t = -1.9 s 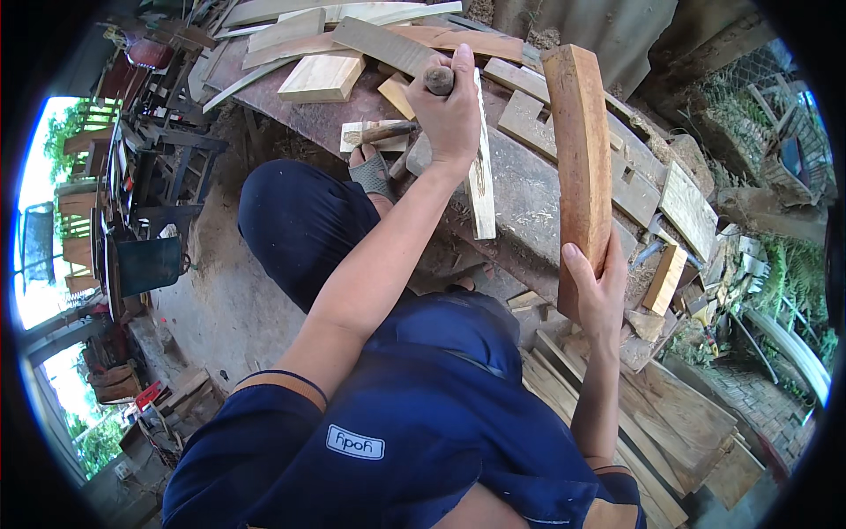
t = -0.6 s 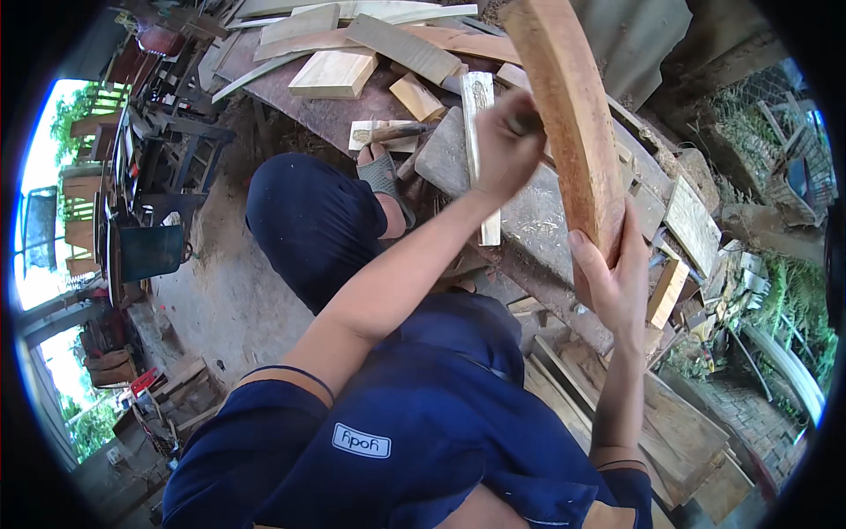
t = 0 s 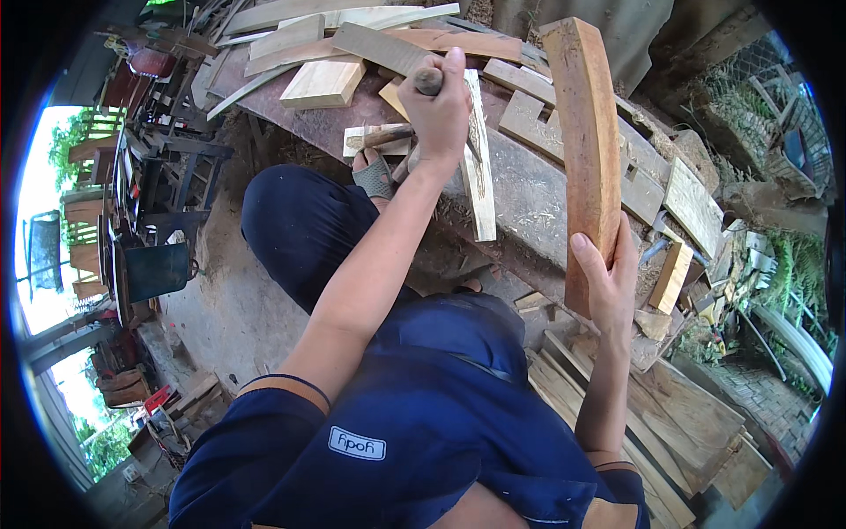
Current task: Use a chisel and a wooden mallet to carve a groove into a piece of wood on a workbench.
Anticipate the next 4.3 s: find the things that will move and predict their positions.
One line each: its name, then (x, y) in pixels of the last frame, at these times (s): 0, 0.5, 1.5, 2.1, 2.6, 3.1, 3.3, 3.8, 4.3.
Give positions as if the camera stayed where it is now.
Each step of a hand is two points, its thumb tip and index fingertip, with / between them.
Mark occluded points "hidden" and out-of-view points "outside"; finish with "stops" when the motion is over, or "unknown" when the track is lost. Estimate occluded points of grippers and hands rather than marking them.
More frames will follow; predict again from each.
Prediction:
wooden-handled chisel: (430, 83) (447, 92) (504, 109) (451, 85) (424, 117) (432, 97) (436, 98) (519, 118) (539, 144)
curved brown wooden block mallet: (590, 159) (581, 165) (582, 135) (589, 172) (586, 183) (582, 180) (581, 178) (666, 160) (593, 120)
left hand: (453, 51)/(446, 87) (479, 61)/(470, 96) (536, 97)/(526, 112) (475, 57)/(463, 89) (420, 63)/(422, 100) (459, 63)/(456, 95) (463, 64)/(459, 97) (550, 93)/(535, 124) (583, 129)/(563, 139)
right hand: (576, 234)/(597, 205) (571, 238)/(589, 217) (571, 238)/(596, 200) (576, 246)/(588, 218) (573, 249)/(583, 228) (570, 246)/(580, 224) (569, 244)/(577, 226) (632, 234)/(642, 194) (586, 243)/(619, 197)

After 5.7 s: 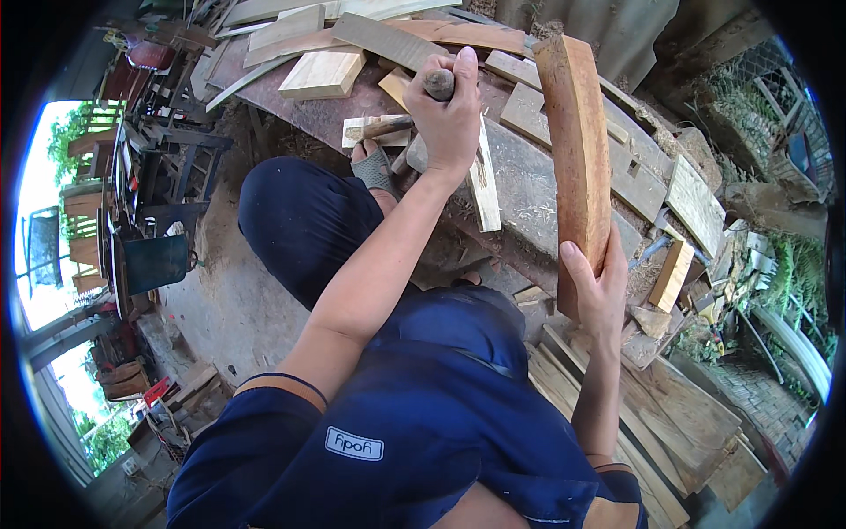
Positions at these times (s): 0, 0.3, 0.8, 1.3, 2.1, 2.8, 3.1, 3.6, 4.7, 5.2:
wooden-handled chisel: (440, 86) (449, 84) (535, 132) (439, 76) (442, 82) (552, 137) (510, 118) (425, 106) (456, 95) (555, 153)
curved brown wooden block mallet: (580, 165) (580, 165) (575, 117) (581, 141) (584, 177) (627, 131) (561, 125) (582, 171) (584, 161) (672, 150)
pale grooved wood strip: (481, 156) (481, 156) (481, 156) (481, 156) (488, 153) (462, 138) (462, 138) (479, 146) (464, 137) (464, 137)
left hand: (470, 53)/(461, 85) (476, 54)/(469, 85) (576, 120)/(560, 119) (463, 53)/(462, 83) (469, 53)/(463, 85) (589, 123)/(561, 140) (552, 103)/(546, 116) (421, 53)/(425, 86) (480, 65)/(474, 97) (583, 130)/(564, 152)
right hand: (566, 242)/(590, 223) (566, 239)/(592, 217) (593, 225)/(625, 177) (573, 225)/(604, 191) (571, 250)/(595, 229) (610, 234)/(642, 186) (565, 237)/(596, 196) (566, 250)/(588, 226) (568, 245)/(594, 220) (614, 253)/(653, 191)

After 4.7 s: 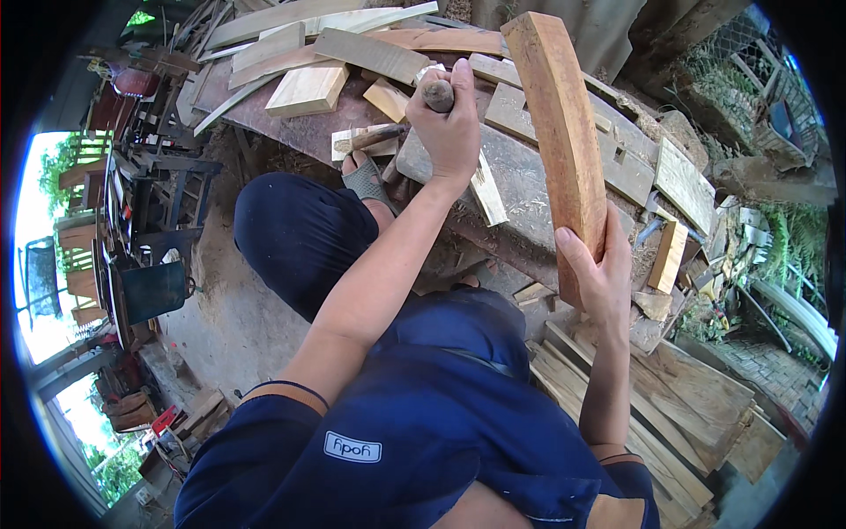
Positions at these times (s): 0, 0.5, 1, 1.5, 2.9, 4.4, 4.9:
wooden-handled chisel: (440, 97) (540, 143) (514, 136) (406, 105) (546, 144) (517, 136) (467, 118)
curved brown wooden block mallet: (568, 148) (651, 125) (553, 123) (572, 152) (649, 125) (682, 156) (539, 119)
pale grooved wood strip: (476, 156) (476, 156) (476, 156) (466, 144) (458, 136) stops
left hand: (461, 66)/(458, 97) (564, 118)/(548, 141) (551, 121)/(540, 122) (406, 62)/(411, 92) (579, 131)/(554, 141) (547, 110)/(530, 139) (564, 151)/(553, 147)
right hand: (562, 230)/(584, 204) (607, 229)/(638, 168) (570, 230)/(597, 187) (567, 236)/(591, 212) (600, 234)/(628, 186) (623, 238)/(658, 183) (564, 243)/(601, 195)

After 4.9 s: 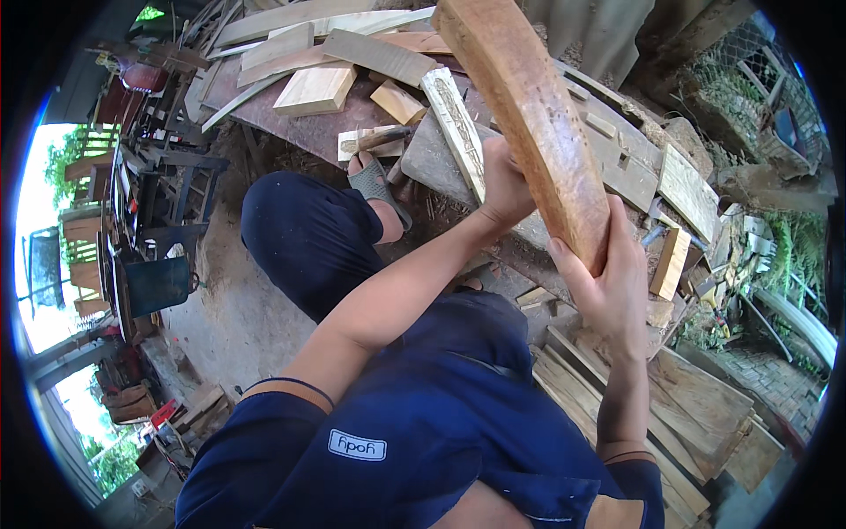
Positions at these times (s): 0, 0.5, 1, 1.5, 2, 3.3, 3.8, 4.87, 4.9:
wooden-handled chisel: (473, 123) (425, 109) (452, 110) (457, 109) (456, 109) (533, 140) (444, 93) (522, 135) (510, 126)
curved brown wooden block mallet: (542, 126) (591, 165) (588, 176) (584, 170) (581, 164) (583, 130) (596, 153) (570, 136) (572, 138)
pale grooved wood strip: (463, 142) (479, 157) (483, 163) (483, 163) (483, 163) (483, 163) (488, 154) (461, 142) (461, 142)
left hand: (567, 157)/(556, 154) (441, 66)/(442, 102) (479, 80)/(473, 114) (482, 81)/(477, 113) (478, 80)/(474, 111) (568, 132)/(552, 137) (468, 65)/(466, 94) (550, 128)/(543, 135) (538, 116)/(530, 127)
right hand: (563, 248)/(602, 202) (579, 250)/(599, 221) (575, 256)/(594, 232) unknown

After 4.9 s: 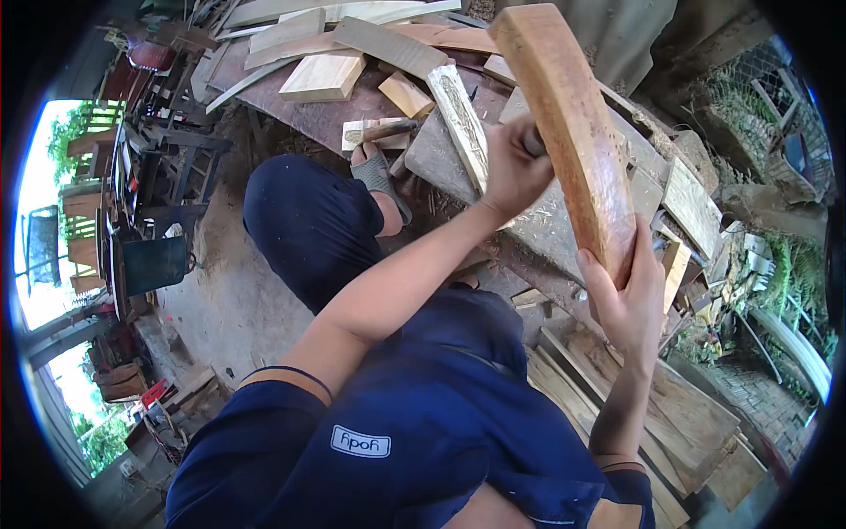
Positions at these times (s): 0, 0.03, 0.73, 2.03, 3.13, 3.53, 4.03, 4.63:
wooden-handled chisel: (533, 140) (521, 130) (469, 108) (556, 221) (493, 94) (486, 97) (522, 124) (569, 195)
curved brown wooden block mallet: (582, 145) (584, 148) (589, 175) (743, 211) (639, 211) (632, 215) (654, 194) (616, 180)
left hand: (561, 135)/(554, 141) (550, 122)/(542, 133) (505, 87)/(493, 123) (585, 209)/(565, 217) (517, 72)/(514, 107) (515, 77)/(508, 105) (549, 102)/(538, 134) (610, 192)/(589, 196)
right hand: (586, 254)/(618, 217) (584, 253)/(616, 217) (575, 256)/(605, 235) (660, 296)/(681, 242) (601, 291)/(622, 260) (597, 288)/(613, 261) (612, 283)/(633, 246) (598, 295)/(633, 255)

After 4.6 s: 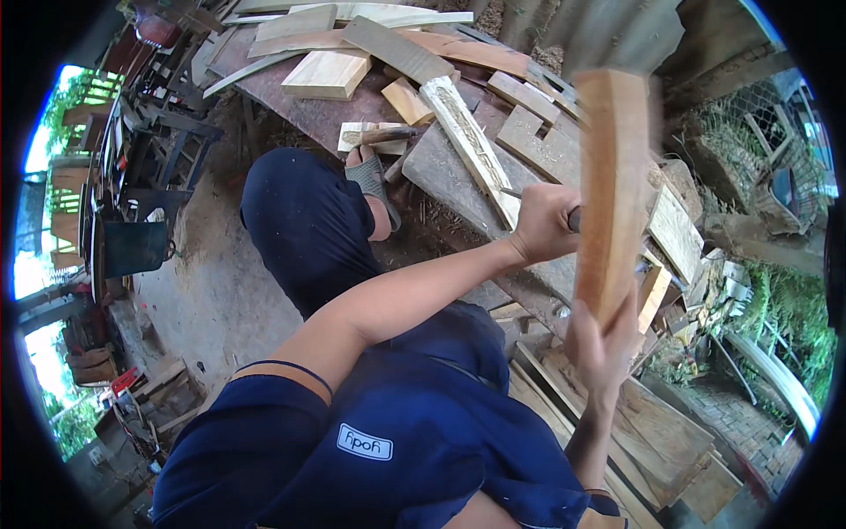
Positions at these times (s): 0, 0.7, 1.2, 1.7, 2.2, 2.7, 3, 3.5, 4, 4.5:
wooden-handled chisel: (566, 216) (498, 113) (527, 139) (579, 213) (568, 214) (481, 101) (519, 128) (567, 189) (480, 97) (491, 107)
curved brown wooden block mallet: (613, 205) (627, 223) (634, 212) (704, 237) (617, 213) (623, 232) (634, 221) (626, 203) (611, 214) (606, 217)
left hand: (605, 216)/(585, 218) (529, 99)/(518, 130) (557, 127)/(540, 156) (608, 209)/(586, 212) (600, 211)/(585, 209) (509, 81)/(501, 113) (550, 114)/(537, 143) (602, 181)/(576, 190) (507, 81)/(503, 110) (521, 91)/(512, 112)
right hand: (589, 312)/(623, 276) (587, 300)/(609, 272) (593, 299)/(618, 266) (601, 324)/(635, 282) (580, 304)/(611, 273) (583, 302)/(605, 278) (589, 301)/(616, 269) (591, 303)/(629, 271) (578, 288)/(602, 266) (574, 290)/(597, 269)

